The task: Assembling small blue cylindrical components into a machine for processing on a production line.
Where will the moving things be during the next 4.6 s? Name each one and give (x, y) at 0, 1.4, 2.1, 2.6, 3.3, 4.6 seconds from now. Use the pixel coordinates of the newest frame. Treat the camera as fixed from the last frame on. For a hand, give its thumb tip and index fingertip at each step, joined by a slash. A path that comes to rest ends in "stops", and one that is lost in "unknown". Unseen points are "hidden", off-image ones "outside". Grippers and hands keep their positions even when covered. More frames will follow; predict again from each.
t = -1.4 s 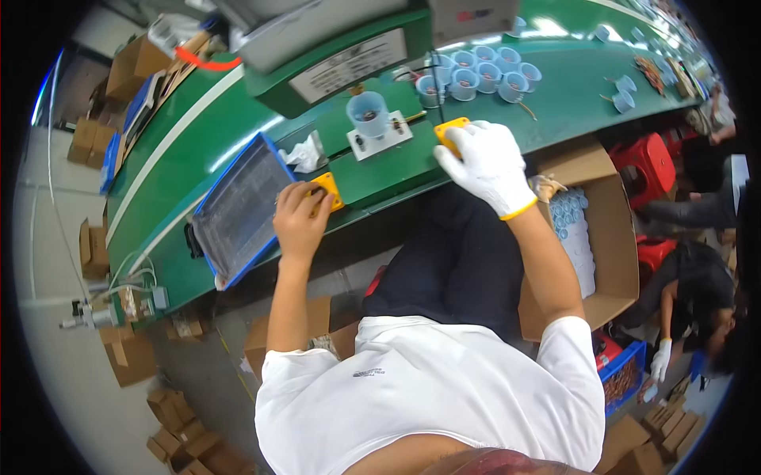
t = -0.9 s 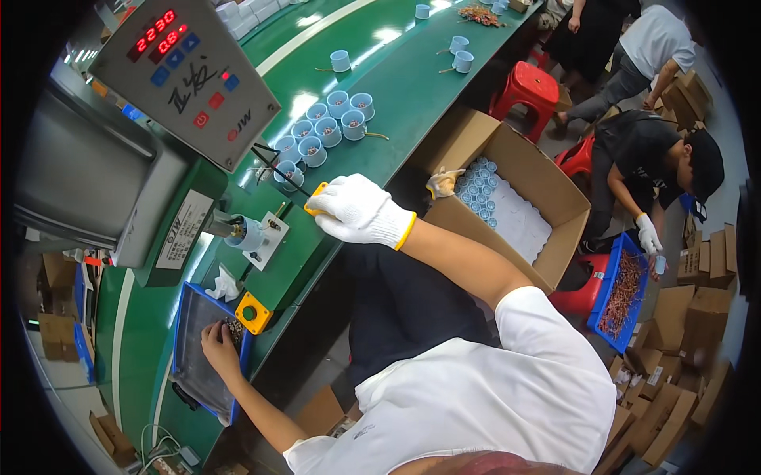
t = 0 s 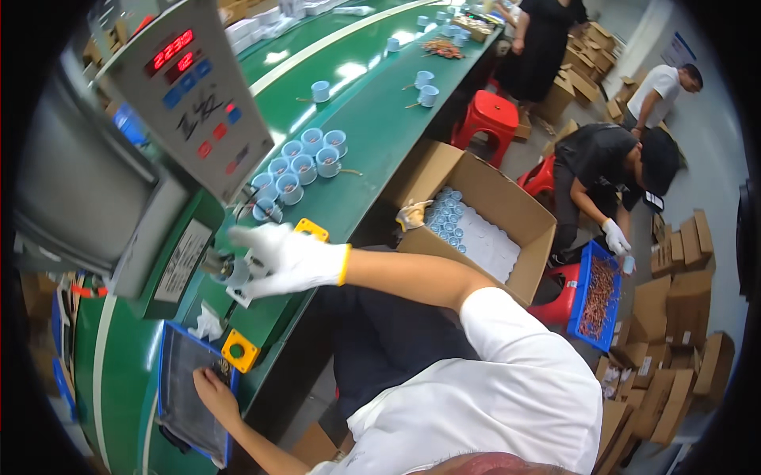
light blue plastic cup housing: (335, 142) hidden (231, 265) stops
left hand: (207, 369)/(208, 371) (211, 366)/(213, 369) (217, 364)/(212, 362) (219, 365)/(215, 365) (214, 365)/(211, 363) (236, 342)/(233, 341)
right hand: (253, 289)/(240, 236) (353, 145)/(352, 136) (240, 281)/(222, 241) (240, 284)/(226, 248) (240, 281)/(237, 252) (295, 247)/(307, 240)

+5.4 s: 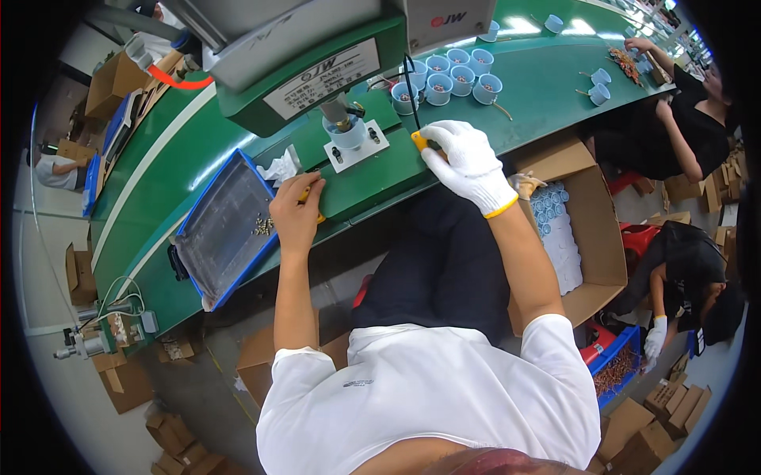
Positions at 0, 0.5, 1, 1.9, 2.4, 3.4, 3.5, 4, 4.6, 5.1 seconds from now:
light blue plastic cup housing: (345, 129) (345, 129) (345, 129) (345, 129) (345, 129) (347, 117) (358, 109) (464, 34) hidden hidden
light blue plastic cup housing: (480, 61) (480, 61) (480, 61) (480, 61) (480, 61) (480, 61) (480, 61) (480, 61) (521, 51) (351, 122)
left hand: (319, 182)/(315, 174) (317, 148)/(313, 143) (345, 121)/(334, 115) (303, 208)/(296, 202) (262, 210)/(261, 206) (310, 174)/(309, 172) (308, 174)/(307, 172) (306, 178)/(305, 177) (308, 174)/(306, 170) (315, 177)/(311, 169)
right hand: (431, 151)/(428, 135) (431, 149)/(426, 135) (430, 153)/(426, 141) (431, 146)/(441, 139) (436, 141)/(438, 131) (348, 147)/(350, 96) (349, 128)/(348, 89) (455, 32)/(459, 33) (501, 61)/(507, 55) (345, 143)/(351, 96)

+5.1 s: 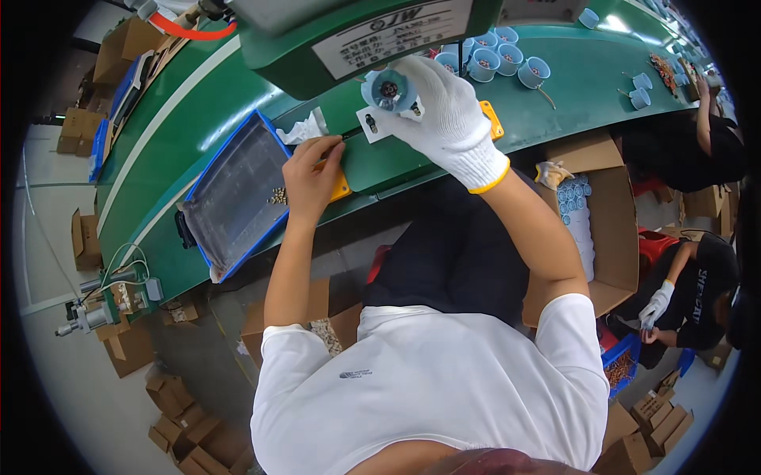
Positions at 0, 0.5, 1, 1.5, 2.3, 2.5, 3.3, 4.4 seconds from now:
left hand: (339, 146)/(335, 137) (340, 150)/(337, 142) (315, 180)/(315, 175) (334, 150)/(334, 146) (340, 136)/(335, 129) (365, 91)/(353, 83) (385, 89)/(379, 74) (330, 186)/(326, 175)
right hand: (379, 113)/(391, 61) (395, 111)/(416, 71) (455, 117)/(472, 117) (458, 137)/(463, 117) (460, 136)/(462, 115) (459, 137)/(462, 116) (461, 138)/(463, 116) (479, 127)/(484, 117)

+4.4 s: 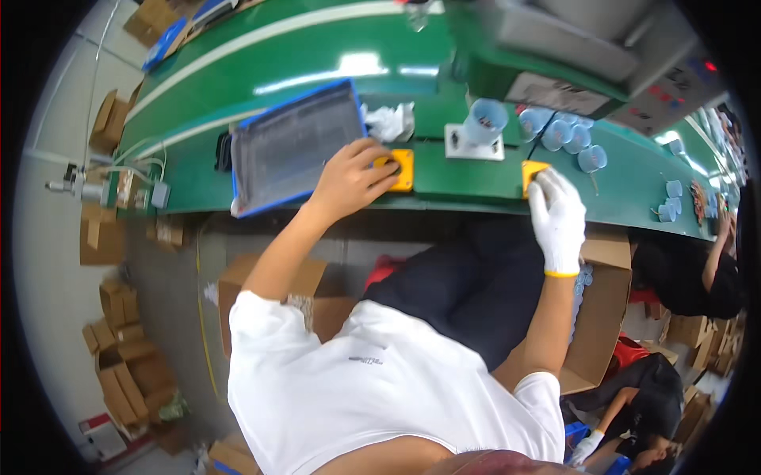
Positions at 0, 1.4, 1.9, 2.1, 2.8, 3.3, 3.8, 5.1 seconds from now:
light blue plastic cup housing: (484, 122) (484, 122) (464, 122) (494, 125) hidden hidden hidden hidden
light blue plastic cup housing: (592, 158) (592, 158) (592, 158) (592, 158) (592, 158) (543, 147) (487, 121) (486, 124)
left hand: (393, 177)/(394, 166) (415, 166)/(409, 165) (422, 173)/(415, 172) (426, 172)/(420, 171) (422, 181)/(417, 179) (429, 175)/(424, 172) (427, 180)/(422, 175) (400, 178)/(400, 174)
right hand: (537, 185)/(543, 179) (467, 148)/(497, 108) (450, 137)/(466, 105) (462, 132)/(490, 101) (586, 95)/(586, 95) (539, 157)/(570, 128) (471, 135)/(496, 98) (542, 165)/(545, 152)

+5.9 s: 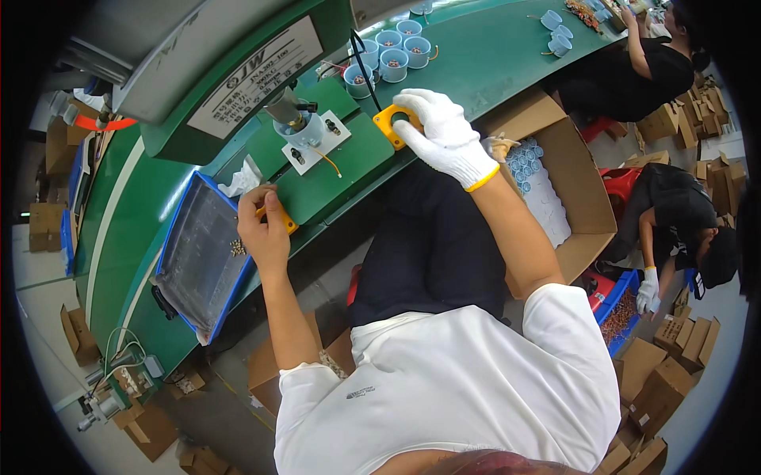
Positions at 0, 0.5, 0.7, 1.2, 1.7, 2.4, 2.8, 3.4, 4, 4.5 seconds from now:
light blue plastic cup housing: (300, 127) (300, 127) (300, 127) (300, 127) (300, 127) (300, 127) (300, 127) (289, 114) hidden hidden
left hand: (269, 190)/(270, 191) (285, 126)/(275, 124) (294, 118)/(283, 114) (294, 119)/(283, 113) (282, 217)/(272, 218) (274, 183)/(253, 167) (283, 182)/(264, 165) (282, 187)/(269, 171) (283, 201)/(271, 188) (281, 191)/(268, 178)
right hand: (401, 126)/(400, 106) (401, 121)/(401, 107) (401, 120)/(401, 109) (403, 120)/(401, 105) (395, 129)/(402, 121) (393, 129)/(392, 105) (394, 124)/(395, 96) (282, 143)/(281, 94) outside (413, 58)/(415, 47)

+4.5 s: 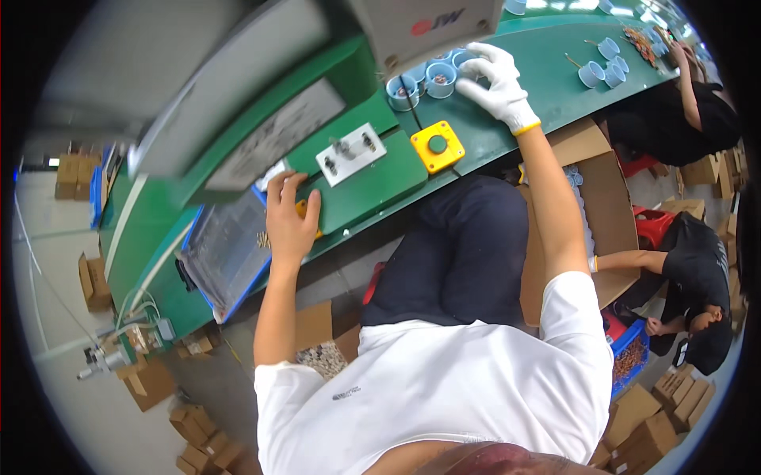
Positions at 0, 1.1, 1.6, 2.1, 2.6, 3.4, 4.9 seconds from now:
light blue plastic cup housing: (466, 64) (338, 130) (339, 124) (345, 132) stops
left hand: (317, 189)/(306, 173) (325, 184)/(314, 170) (324, 183)/(313, 169) (311, 220)/(304, 213) (263, 209)/(260, 199) (263, 207)/(260, 200) (300, 214)/(294, 209)
right hand: (470, 73)/(475, 62) (321, 149)/(336, 105) (324, 144)/(345, 98) (430, 161)/(438, 147) (450, 155)/(453, 130) (457, 157)/(459, 135) (439, 148)/(449, 134)

